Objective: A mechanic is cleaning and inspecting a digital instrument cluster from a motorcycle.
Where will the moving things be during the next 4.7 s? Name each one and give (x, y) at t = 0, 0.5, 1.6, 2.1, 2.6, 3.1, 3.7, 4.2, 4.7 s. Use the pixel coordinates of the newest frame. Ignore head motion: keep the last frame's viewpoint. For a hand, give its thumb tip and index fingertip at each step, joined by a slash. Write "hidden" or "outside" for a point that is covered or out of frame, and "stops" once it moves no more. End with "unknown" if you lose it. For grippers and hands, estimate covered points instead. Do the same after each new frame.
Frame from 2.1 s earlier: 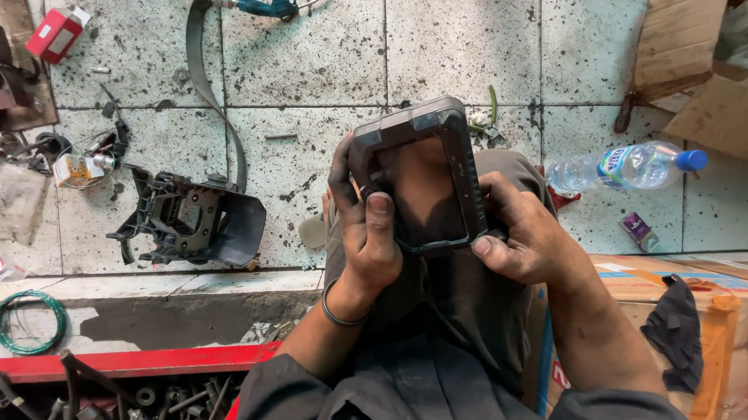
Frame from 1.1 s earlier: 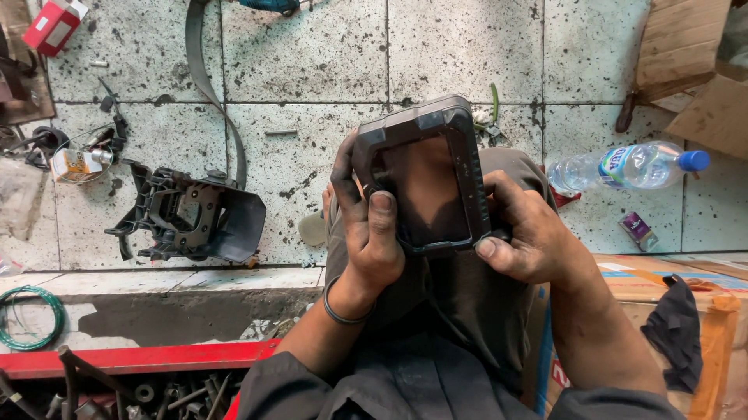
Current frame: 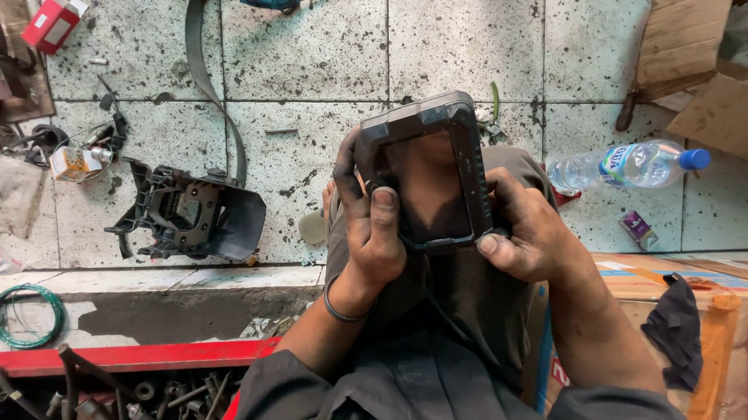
black digital instrument cluster: (424, 174) (424, 173) (424, 172) (450, 189) (490, 216) (490, 221) (486, 232) (480, 233) (494, 241)
black wiping cloth: hidden hidden hidden (532, 218) hidden hidden (540, 264) (530, 258) (596, 245)
left hand: (375, 190)/(347, 132) (377, 190)/(348, 132) (377, 187)/(350, 128) (409, 204)/(387, 132) (443, 235)/(433, 166) (442, 239)/(432, 173) (456, 264)/(452, 206) (457, 258)/(457, 206) (439, 273)/(432, 228)
right hand: (476, 238)/(467, 195) (477, 238)/(466, 193) (478, 238)/(464, 192) (547, 201)/(507, 162) (559, 215)/(511, 156) (557, 219)/(514, 167) (526, 240)/(519, 230) (532, 228)/(513, 222) (612, 230)/(604, 218)

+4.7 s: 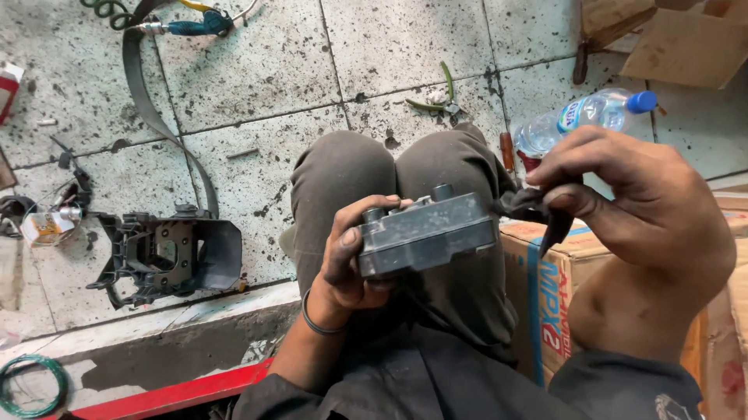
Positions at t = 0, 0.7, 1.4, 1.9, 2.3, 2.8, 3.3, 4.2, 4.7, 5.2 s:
black digital instrument cluster: (425, 233) (444, 243) (436, 224) (434, 224) (433, 212) (427, 194) (434, 207) (446, 206) (440, 214) (427, 224)
black wiping cloth: (535, 212) (541, 193) (501, 192) (486, 213) (470, 208) (457, 192) (463, 188) (489, 192) (467, 223) (485, 205)
left hand: (383, 275)/(355, 235) (393, 274)/(392, 262) (406, 267)/(392, 246) (412, 262)/(386, 240) (433, 264)/(420, 229) (435, 240)/(423, 202) (433, 244)/(410, 196) (437, 242)/(416, 198) (428, 246)/(432, 201) (430, 251)/(367, 222)
right hand: (547, 195)/(538, 184) (569, 215)/(595, 173) (511, 235)/(484, 241) (500, 235)/(474, 245) (485, 262)/(454, 267) (459, 230)/(438, 240) (474, 206)/(457, 187) (501, 189)/(487, 169) (480, 229)/(469, 214) (505, 162)/(495, 169)

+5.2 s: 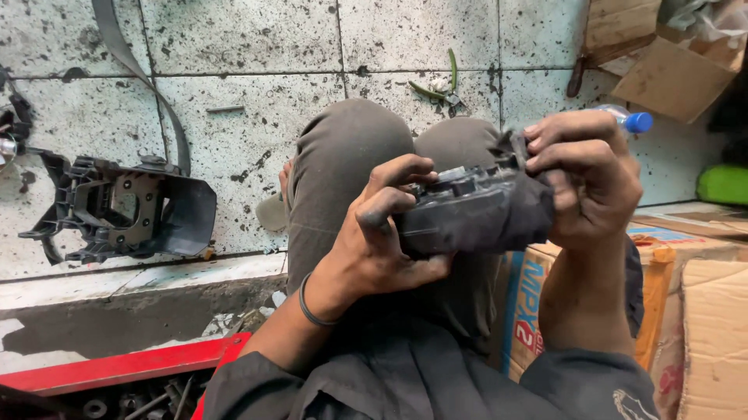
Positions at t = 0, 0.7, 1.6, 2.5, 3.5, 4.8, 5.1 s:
black digital instrument cluster: (465, 212) (458, 215) (456, 177) (467, 164) (458, 171) (462, 169) (466, 166)
black wiping cloth: (524, 201) (468, 240) (550, 148) (422, 240) (426, 248) (422, 225) (431, 237)
left hand: (457, 241)/(408, 201) (454, 245)/(419, 207) (433, 220)/(419, 151) (392, 269)/(420, 156) (393, 255)/(413, 156) (412, 263)/(415, 159) (415, 268)/(416, 159)
right hand: (557, 160)/(540, 166) (487, 221)/(480, 208) (579, 144)/(594, 131) (429, 222)/(432, 209) (428, 245)/(420, 219) (421, 256)/(420, 223) (434, 265)/(433, 216)

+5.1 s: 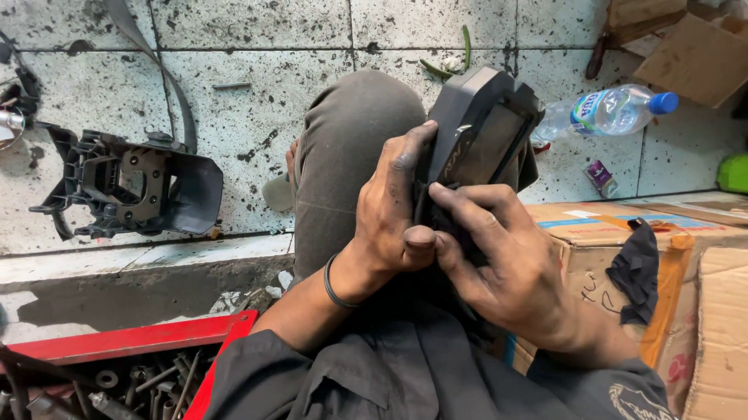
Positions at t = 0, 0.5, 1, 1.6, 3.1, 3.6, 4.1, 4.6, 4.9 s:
black digital instrument cluster: (479, 135) (484, 149) (492, 154) (510, 160) (485, 153) (528, 175) (508, 172) (487, 157) (478, 151)
black wiping cloth: (439, 212) (517, 156) (526, 168) (511, 186) (473, 191) (487, 232) (492, 236) (566, 108) (534, 131)
left hand: (422, 241)/(425, 130) (450, 259)/(446, 147) (462, 261)/(458, 155) (474, 276)/(481, 157) (425, 259)/(444, 133) (483, 306)/(473, 167) (467, 264)/(445, 151) (442, 204)/(423, 123) (439, 179)/(429, 119)
right hand: (441, 241)/(442, 190) (504, 167)/(501, 144) (526, 178)/(520, 160) (516, 180)/(520, 176) (497, 178)/(479, 159) (487, 223)/(507, 225) (485, 237)/(514, 217) (580, 123)/(592, 105) (546, 158)/(548, 146)

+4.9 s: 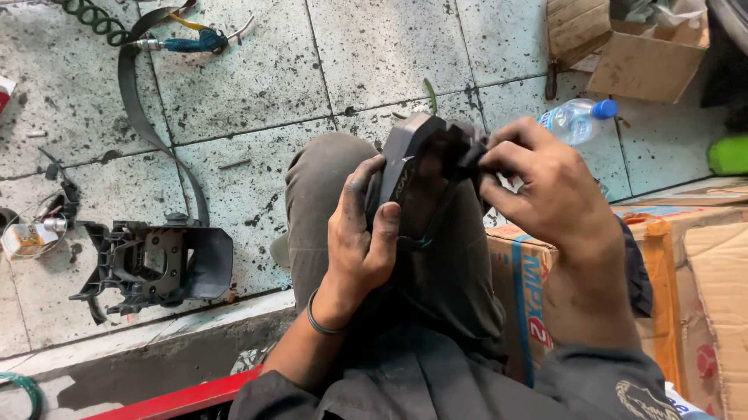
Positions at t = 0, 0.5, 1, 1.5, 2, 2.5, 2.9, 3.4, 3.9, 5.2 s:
black wiping cloth: (467, 154) (455, 147) (458, 144) (452, 156) (467, 170) (441, 159) (452, 177) (447, 182) (476, 167) (456, 173)
left hand: (388, 205)/(374, 161) (387, 206)/(374, 158) (394, 211)/(378, 159) (410, 220)/(390, 165) (423, 231)/(399, 173) (402, 221)/(381, 166) (407, 224)/(388, 167) (402, 222)/(382, 170) stops
right hand: (483, 174)/(482, 164) (448, 169)/(447, 156) (448, 151)/(455, 147) (441, 161)/(445, 153) (457, 157)/(473, 156) (437, 168)/(429, 160) (449, 181)/(445, 150) (431, 200)/(441, 149) (462, 158)/(467, 147) (459, 179)/(458, 148)

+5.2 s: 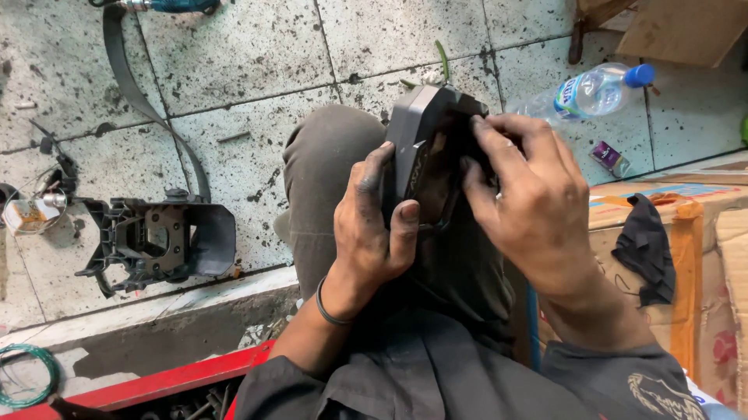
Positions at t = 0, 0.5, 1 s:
black wiping cloth: (472, 152) (459, 213) (440, 216)
left hand: (410, 205)/(383, 150) (400, 206)/(378, 153) (391, 200)/(374, 146)
right hand: (475, 159)/(475, 124) (454, 224)/(472, 209) (442, 228)/(439, 215)

